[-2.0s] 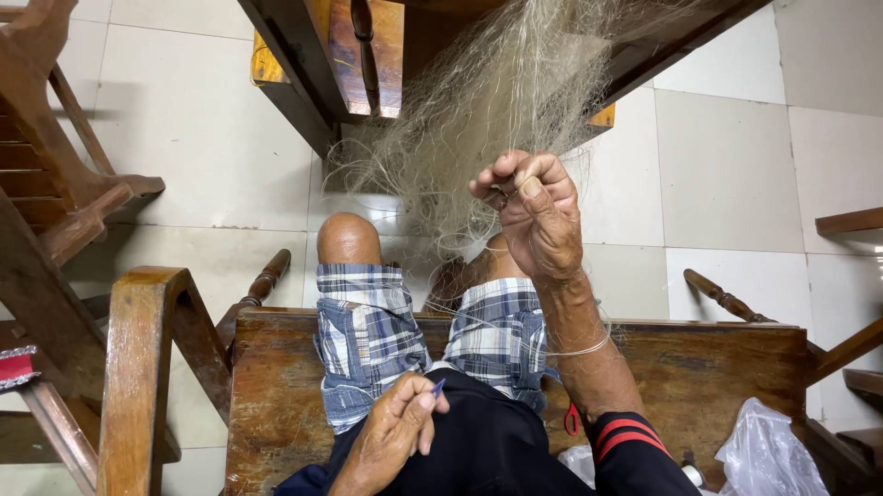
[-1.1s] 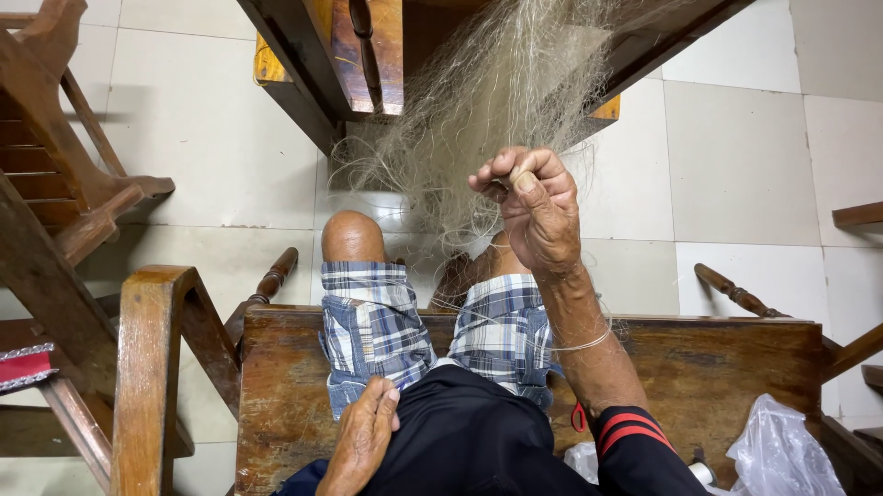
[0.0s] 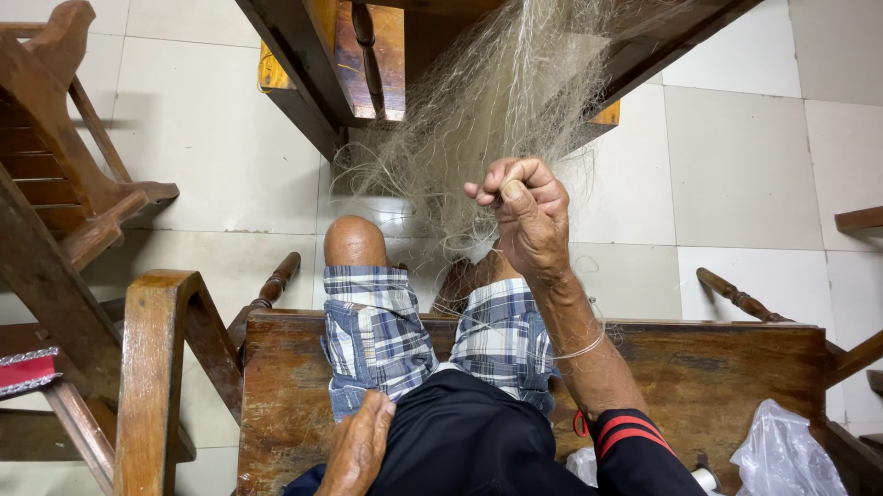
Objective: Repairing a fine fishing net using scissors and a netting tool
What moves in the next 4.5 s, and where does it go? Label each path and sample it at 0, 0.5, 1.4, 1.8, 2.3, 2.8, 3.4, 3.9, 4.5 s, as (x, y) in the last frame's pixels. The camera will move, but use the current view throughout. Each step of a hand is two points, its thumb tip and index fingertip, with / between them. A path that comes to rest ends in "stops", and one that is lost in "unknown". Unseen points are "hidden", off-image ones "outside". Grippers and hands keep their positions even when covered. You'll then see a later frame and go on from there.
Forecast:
blue netting needle: hidden hidden (716, 252) (656, 173) (615, 169) (750, 197) (687, 259) (631, 313) hidden
fine translucent fishing net: (490, 117) (493, 118) (502, 117) (517, 109) (526, 113) (512, 106) (500, 108) (501, 99) (498, 96)
left hand: (387, 403)/(379, 415) (362, 374)/(360, 367) (703, 256)/(686, 236) (642, 183)/(631, 174) (609, 174)/(599, 177) (741, 205)/(728, 196) (802, 189)/(817, 171) (747, 324)/(744, 294) (562, 231)/(568, 221)
right hand: (512, 186)/(507, 190) (520, 189)/(516, 190) (493, 182)/(486, 185) (456, 177)/(451, 182) (449, 167)/(444, 172) (446, 168)/(441, 169) (419, 171)/(417, 168) (419, 157)/(419, 154) (397, 144)/(397, 140)

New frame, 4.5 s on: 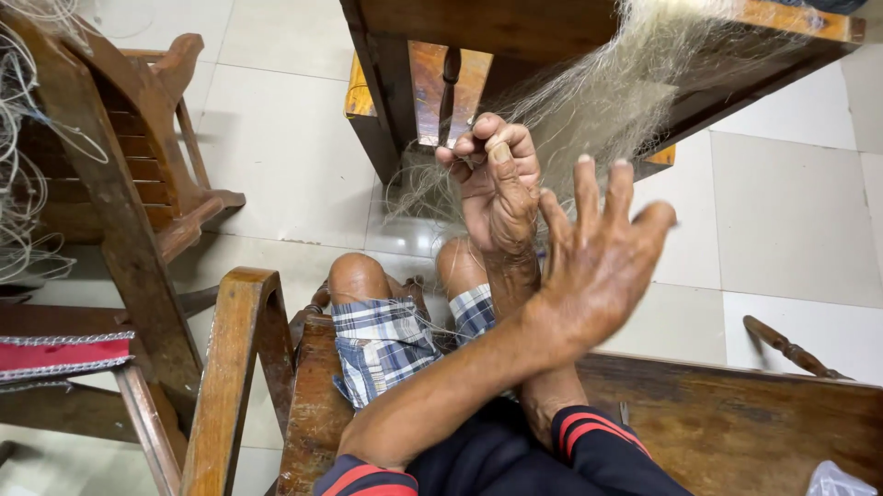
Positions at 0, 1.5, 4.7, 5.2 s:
left hand: (638, 241)/(643, 232) (736, 266)/(727, 254) unknown
right hand: (495, 151)/(494, 148) (535, 186)/(531, 184) (581, 178)/(577, 182) (573, 181)/(569, 185)

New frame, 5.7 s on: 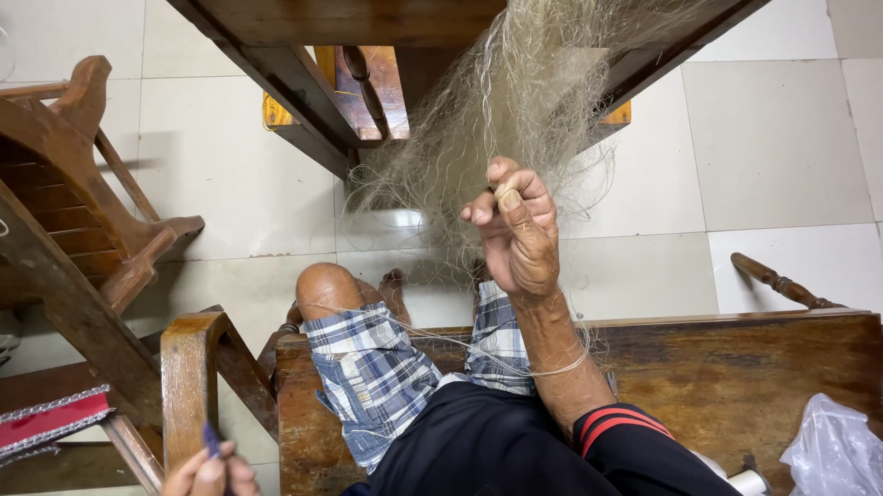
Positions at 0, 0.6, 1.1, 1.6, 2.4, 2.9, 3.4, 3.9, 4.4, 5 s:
blue netting needle: (211, 441) (253, 363) (474, 179) (494, 196) (527, 223) (557, 222) (608, 339) (604, 395) (602, 432) (447, 390)
fine translucent fishing net: (510, 113) (512, 110) (515, 104) (519, 89) (524, 92) (527, 89) (514, 106) (505, 122) (510, 133) (508, 125)
left hand: (218, 463)/(236, 447) (253, 384)/(266, 370) (414, 183)/(442, 172) (482, 154)/(471, 174) (516, 192)/(510, 187) (525, 179)/(538, 199) (575, 318)/(603, 318) (650, 476)/(646, 468) (586, 435)/(599, 448) (450, 402)/(457, 378)
right hand: (507, 195)/(504, 195) (506, 198)/(507, 201) (519, 205)/(518, 207) (522, 207)/(519, 210) (519, 209)/(526, 211) (544, 224)/(526, 205) (524, 223)/(513, 215) (518, 226)/(519, 225) (525, 231)/(522, 231) (515, 212)/(512, 210)

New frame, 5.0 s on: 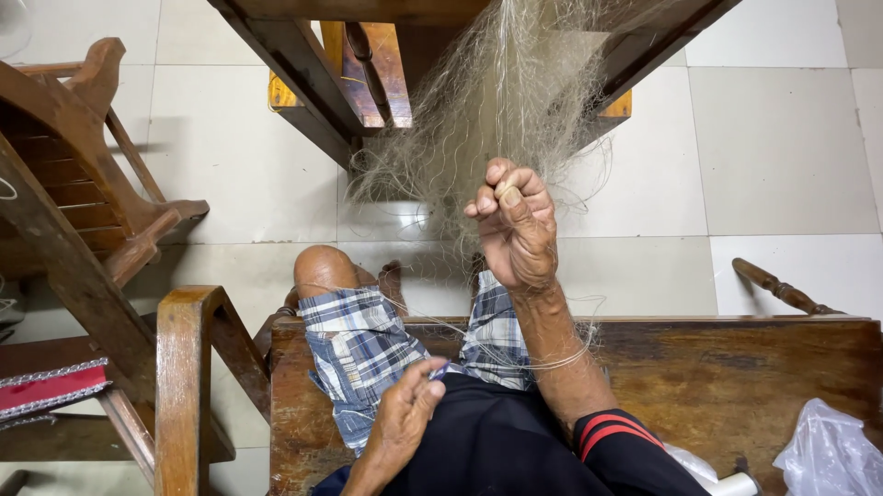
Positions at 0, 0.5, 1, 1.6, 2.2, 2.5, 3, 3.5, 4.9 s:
blue netting needle: (437, 373) (447, 404) (455, 410) (446, 411) (441, 412) (440, 412) (438, 412) (434, 412) (427, 412)
left hand: (439, 384)/(448, 363) (449, 412)/(435, 423) (458, 419)/(444, 425) (445, 418)/(435, 428) (442, 420)/(433, 429) (442, 420)/(434, 428) (439, 421)/(433, 424) (437, 420)/(430, 424) (428, 422)/(419, 433)
right hand: (508, 194)/(506, 193) (509, 198)/(504, 196) (499, 207)/(498, 208) (502, 202)/(495, 203) (516, 197)/(489, 182) (505, 200)/(490, 185) (494, 200)/(488, 186) (493, 187)/(492, 186) (482, 181)/(481, 189)

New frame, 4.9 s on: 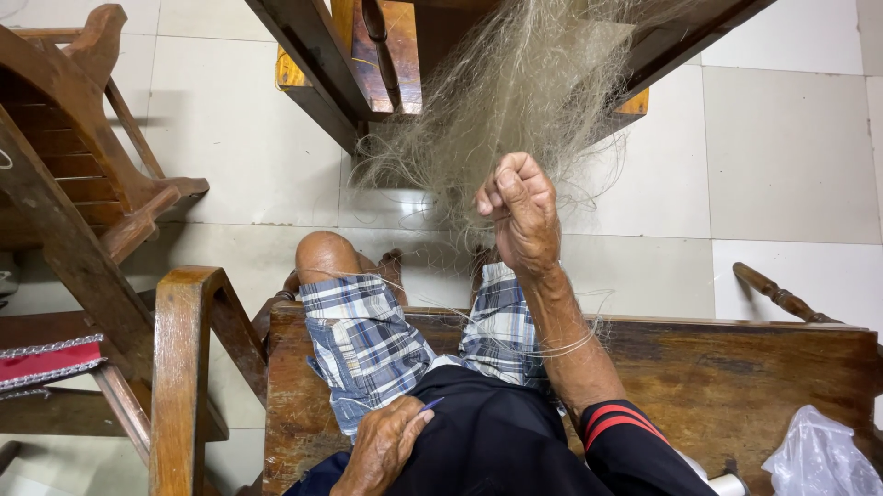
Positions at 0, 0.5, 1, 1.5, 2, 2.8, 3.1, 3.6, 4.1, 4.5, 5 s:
blue netting needle: (429, 404) (430, 401) (430, 402) (426, 399) (426, 399) (420, 397) (427, 405) (415, 440) (518, 465) (634, 494) (671, 491)
left hand: (430, 413)/(421, 424) (431, 410)/(424, 417) (431, 410)/(426, 416) (424, 408)/(411, 424) (423, 407)/(412, 423) (419, 403)/(408, 414) (428, 409)/(418, 417) (421, 442)/(420, 439) outside/(487, 489) (615, 484)/(593, 467) (649, 485)/(629, 464)
right hand: (502, 172)/(500, 181) (498, 181)/(479, 179) (485, 181)/(482, 187) (489, 180)/(489, 185) (497, 175)/(499, 183) (511, 194)/(479, 177) (549, 207)/(487, 183) (563, 192)/(483, 182) (583, 193)/(494, 186) (592, 192)/(480, 184) (580, 200)/(480, 183)

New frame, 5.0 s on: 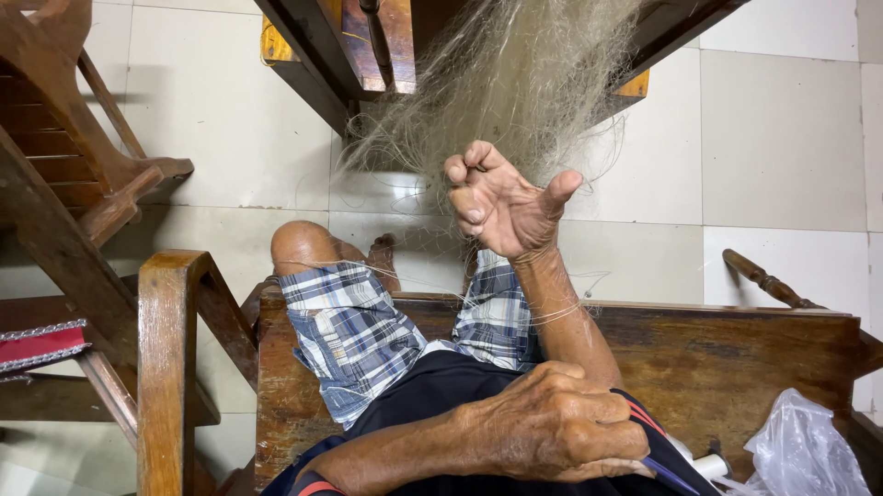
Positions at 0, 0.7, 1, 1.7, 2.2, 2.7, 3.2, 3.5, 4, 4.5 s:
blue netting needle: (662, 473) (666, 457) (664, 461) (556, 395) (423, 341) (365, 341) (339, 336) (345, 265) (306, 228) (308, 202)
fine translucent fishing net: (513, 83) (509, 79) (510, 80) (506, 82) (503, 95) (502, 108) (517, 107) (518, 116) (460, 104) (470, 98)
left hand: (641, 466)/(621, 446) (642, 452)/(633, 433) (644, 455)/(625, 439) (551, 401)/(540, 395) (425, 351)/(425, 343) (361, 358)/(364, 342) (336, 345)/(342, 327) (334, 286)/(342, 261) (294, 254)/(297, 225) (290, 222)/(302, 201)
right hand: (576, 179)/(473, 161) (584, 176)/(426, 137) (568, 176)/(423, 135) (586, 181)/(438, 124) (592, 178)/(439, 118) (613, 171)/(459, 118) (619, 171)/(468, 120) (629, 169)/(475, 120) (632, 169)/(487, 121) (635, 172)/(495, 122)

